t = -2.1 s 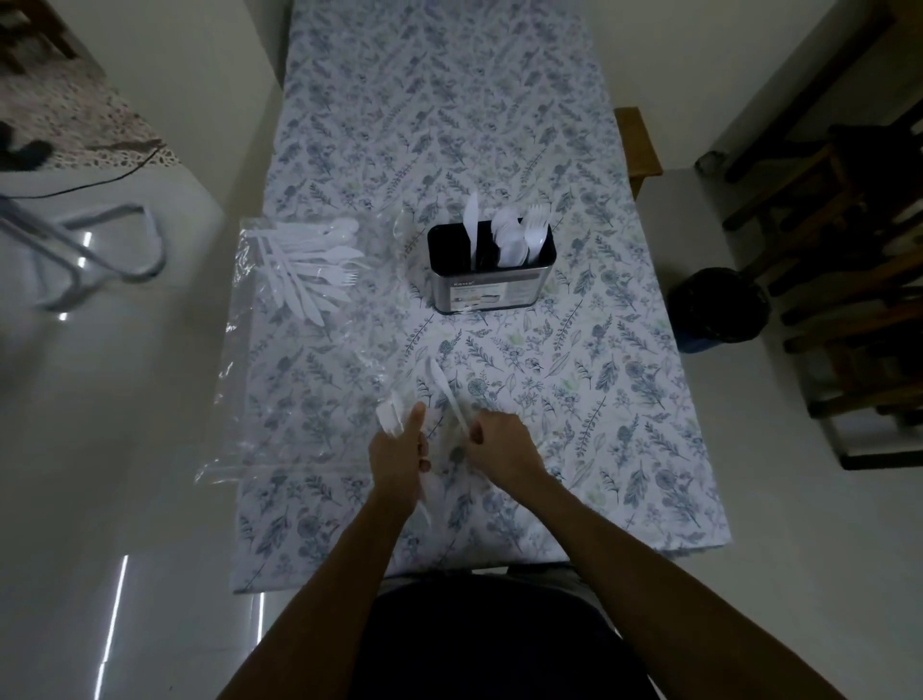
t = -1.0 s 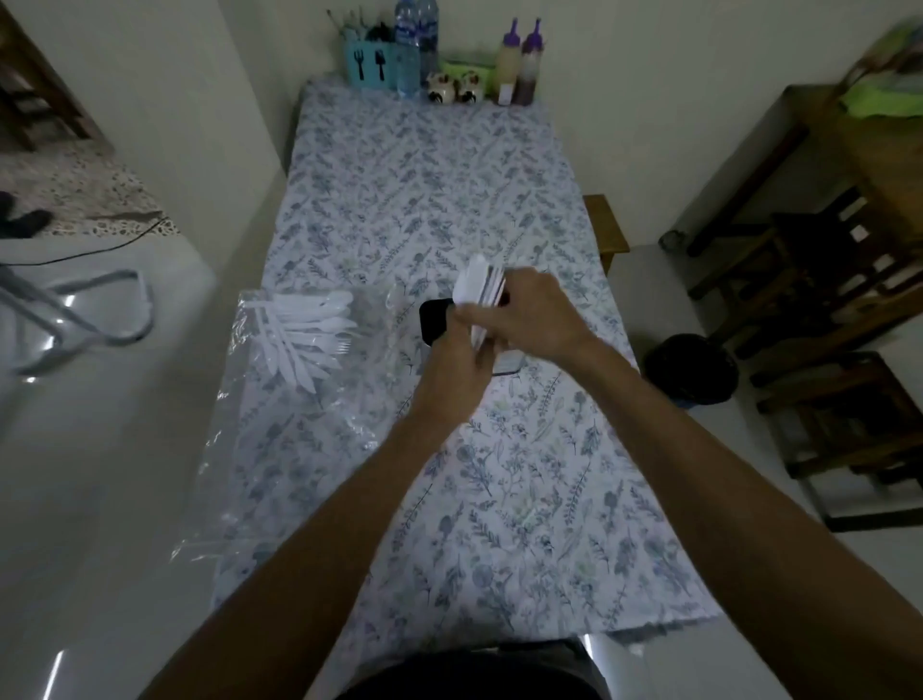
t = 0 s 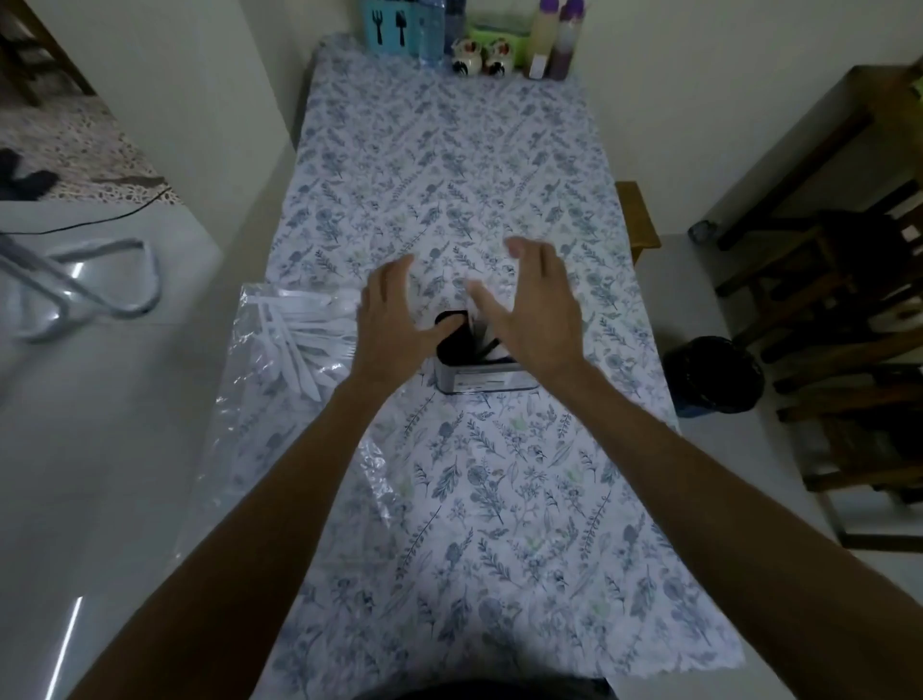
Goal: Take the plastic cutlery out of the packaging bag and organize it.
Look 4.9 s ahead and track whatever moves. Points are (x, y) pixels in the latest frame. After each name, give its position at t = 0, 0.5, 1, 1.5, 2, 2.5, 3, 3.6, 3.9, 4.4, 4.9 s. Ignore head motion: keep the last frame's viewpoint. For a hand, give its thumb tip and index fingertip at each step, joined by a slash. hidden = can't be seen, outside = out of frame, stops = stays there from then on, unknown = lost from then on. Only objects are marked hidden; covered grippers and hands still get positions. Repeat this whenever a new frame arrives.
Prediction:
clear plastic bag: (293, 433) (309, 453) (430, 520) (428, 515) (426, 521) (435, 510) (429, 514) (406, 520) (401, 528) (399, 542) (387, 528)
pile of mixed white plastic cutlery: (303, 339) (292, 363) (343, 534) (355, 531) (348, 537) (358, 527) (372, 518) (385, 507) (430, 505) (469, 506) (470, 492)
left hand: (459, 317)/(407, 261) (312, 499)/(277, 470) (532, 568)/(513, 519) (328, 526)/(303, 507) (284, 533)/(290, 552) (282, 522)/(290, 524) (274, 511)/(280, 511) (254, 477)/(263, 470) (268, 474)/(271, 470) (292, 488)/(288, 501) (272, 449)/(305, 440)
right hand: (472, 284)/(512, 244) (383, 554)/(379, 533) (543, 518)/(549, 495) (510, 515)/(520, 479) (532, 509)/(526, 506) (531, 497)/(534, 496) (476, 543)/(476, 532) (469, 532)/(472, 526) (478, 536)/(479, 530) (481, 555)/(483, 535) (465, 535)/(474, 529)

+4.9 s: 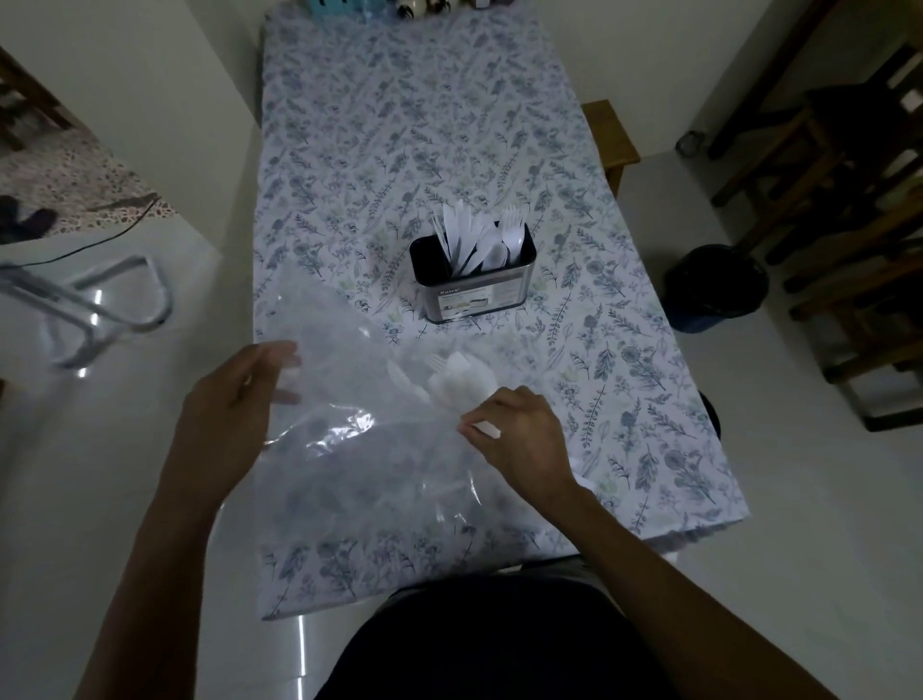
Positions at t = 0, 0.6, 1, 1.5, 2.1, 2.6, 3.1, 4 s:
clear plastic bag: (389, 426) (386, 403) (385, 408) (394, 429) (394, 431) (395, 432) (397, 420) (378, 395)
pile of mixed white plastic cutlery: (461, 390) (506, 375) (518, 378) (509, 408) (502, 394) (497, 388) (528, 375) (567, 392)
left hand: (266, 355)/(295, 347) (277, 321)/(306, 317) (268, 319)/(261, 305) (442, 426)/(433, 410) (503, 447)/(487, 440) (495, 422)/(491, 437) (512, 422)/(482, 422) (495, 442)/(460, 415)
right hand: (464, 428)/(470, 421) (465, 414)/(477, 413) (488, 399)/(502, 371) (555, 434)/(556, 430) (521, 428)/(506, 414) (478, 428)/(539, 370) (535, 401)/(565, 378) (582, 415)/(608, 390)

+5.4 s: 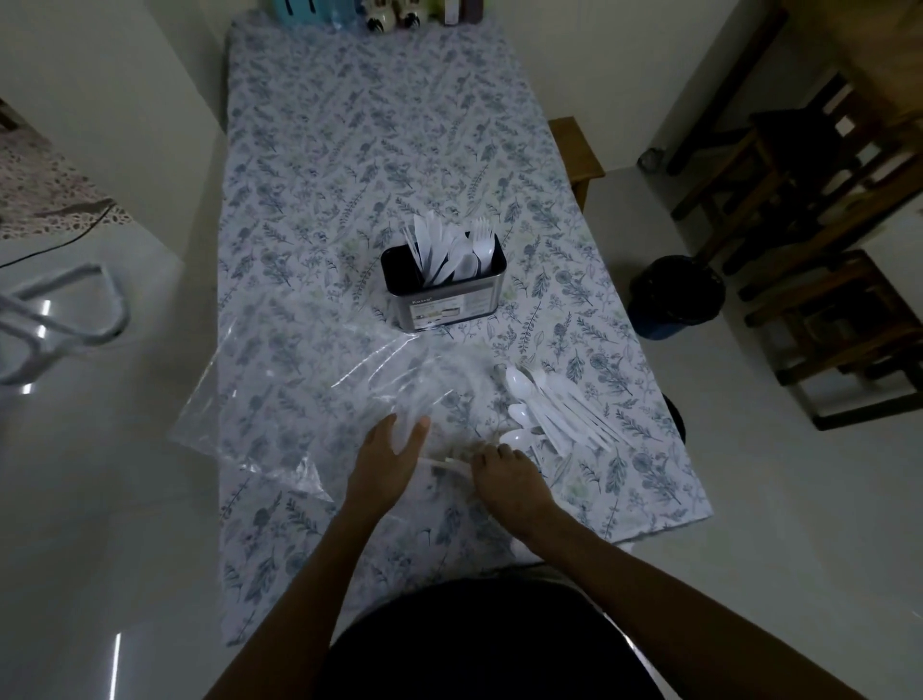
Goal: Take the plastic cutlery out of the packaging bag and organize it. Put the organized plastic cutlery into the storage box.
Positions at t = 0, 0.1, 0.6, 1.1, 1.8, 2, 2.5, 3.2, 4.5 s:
clear plastic bag: (335, 401) (326, 390) (297, 348) (293, 364) stops
pile of mixed white plastic cutlery: (555, 411) (555, 411) (545, 395) (521, 424) (539, 411) (539, 409) (513, 398) (524, 401) (462, 396)
left hand: (426, 415)/(402, 413) (406, 415)/(383, 413) (336, 455)/(337, 430) (409, 463)/(398, 439) (478, 486)/(468, 477) (462, 468)/(455, 473) (511, 438)/(493, 441) (496, 434)/(475, 434) (435, 417)/(454, 421)
right hand: (504, 502)/(499, 477) (516, 492)/(513, 468) (540, 441)/(524, 439) (564, 438)/(550, 395) (593, 402)/(588, 407) (579, 415)/(581, 401) (524, 442)/(525, 440) (538, 415)/(543, 401) (432, 462)/(424, 485)

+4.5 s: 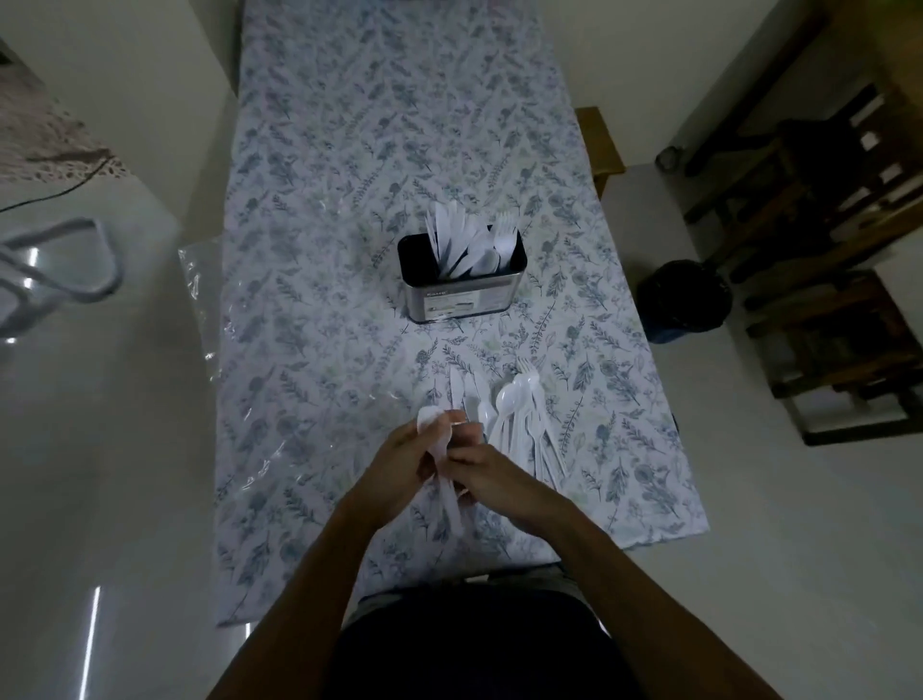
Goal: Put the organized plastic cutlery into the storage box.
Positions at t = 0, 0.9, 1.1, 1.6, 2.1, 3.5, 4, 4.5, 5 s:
bunch of white plastic spoons: (441, 459) (448, 462) (431, 464) (427, 472) (447, 460) (436, 475) (438, 471) stops
left hand: (444, 417)/(463, 421) (448, 404)/(454, 415) (439, 418)/(444, 416) (430, 416)/(437, 425) (410, 389)/(468, 411) (439, 418)/(439, 416) (433, 426)/(436, 417) (444, 418)/(443, 407) (450, 423)/(446, 413)
right hand: (438, 463)/(430, 485) (462, 457)/(461, 459) (491, 435)/(500, 429) (486, 391)/(488, 393) (439, 411)/(439, 406) (504, 431)/(522, 425) (517, 441)/(522, 446) (483, 444)/(485, 455) (504, 434)/(507, 439)

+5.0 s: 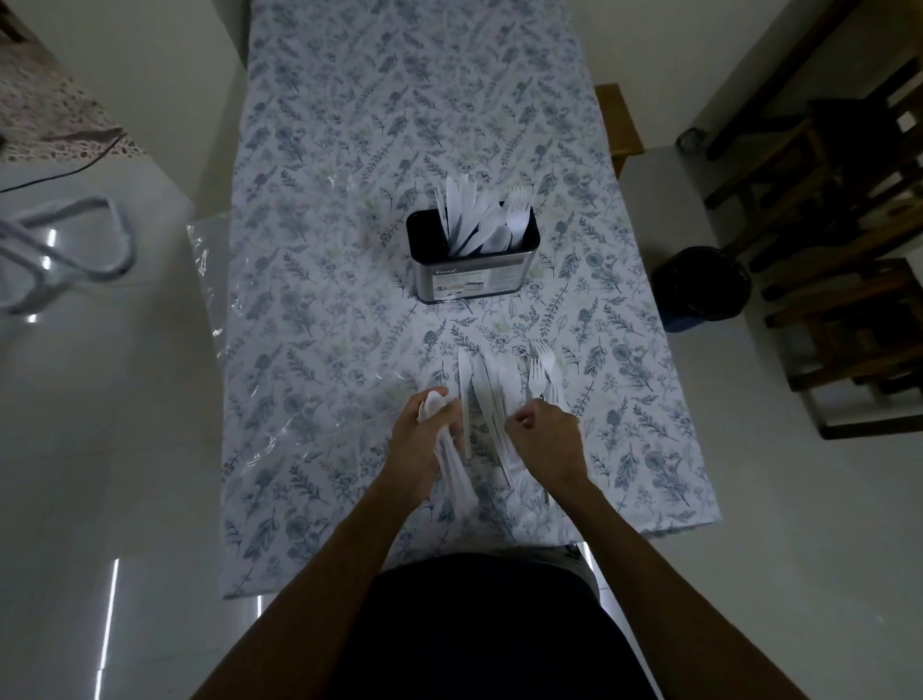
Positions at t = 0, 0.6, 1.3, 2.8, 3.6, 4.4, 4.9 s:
bunch of white plastic spoons: (447, 450) (442, 448) (434, 453) (483, 397) (507, 398) (544, 213) (512, 215)
left hand: (457, 404)/(453, 394) (453, 405)/(445, 396) (450, 404)/(441, 403) (493, 430)/(482, 398) (506, 439)/(495, 444) (484, 287)/(474, 263) (467, 260)/(466, 246)
right hand: (512, 417)/(515, 422) (514, 419)/(523, 401) (545, 431)/(553, 408) (467, 425)/(463, 390) (478, 413)/(489, 406) (503, 219)/(532, 225) (484, 223)/(518, 222)

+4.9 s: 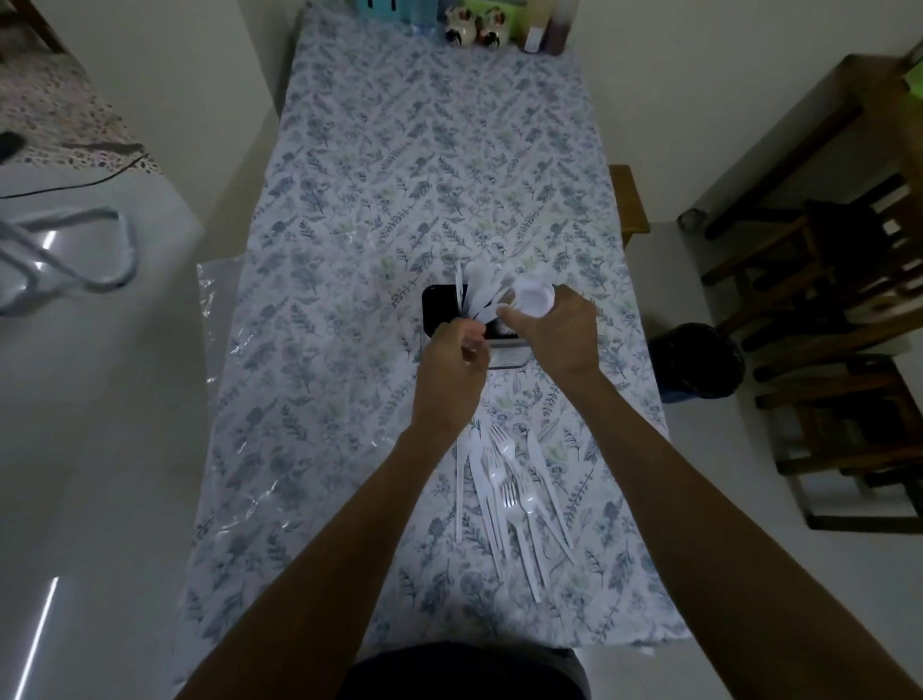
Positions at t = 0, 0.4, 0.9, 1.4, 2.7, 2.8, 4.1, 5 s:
bunch of white plastic spoons: (528, 300) (529, 302) (517, 307) (506, 313) stops
bunch of white plastic forks: hidden hidden hidden hidden (460, 549) (467, 547) (410, 534) (446, 494)
left hand: (481, 343)/(481, 329) (507, 315)/(519, 281) (452, 360)/(451, 340) (467, 471)/(461, 457) (490, 494)/(490, 508) (491, 496)/(492, 508) (415, 487)/(414, 491) (410, 447)/(465, 474)
right hand: (501, 310)/(536, 314) (497, 336)/(545, 285) (485, 330)/(524, 287) (543, 473)/(557, 461) (507, 543)/(514, 534) (484, 544)/(494, 544) (462, 487)/(477, 486) (460, 553)/(469, 503)

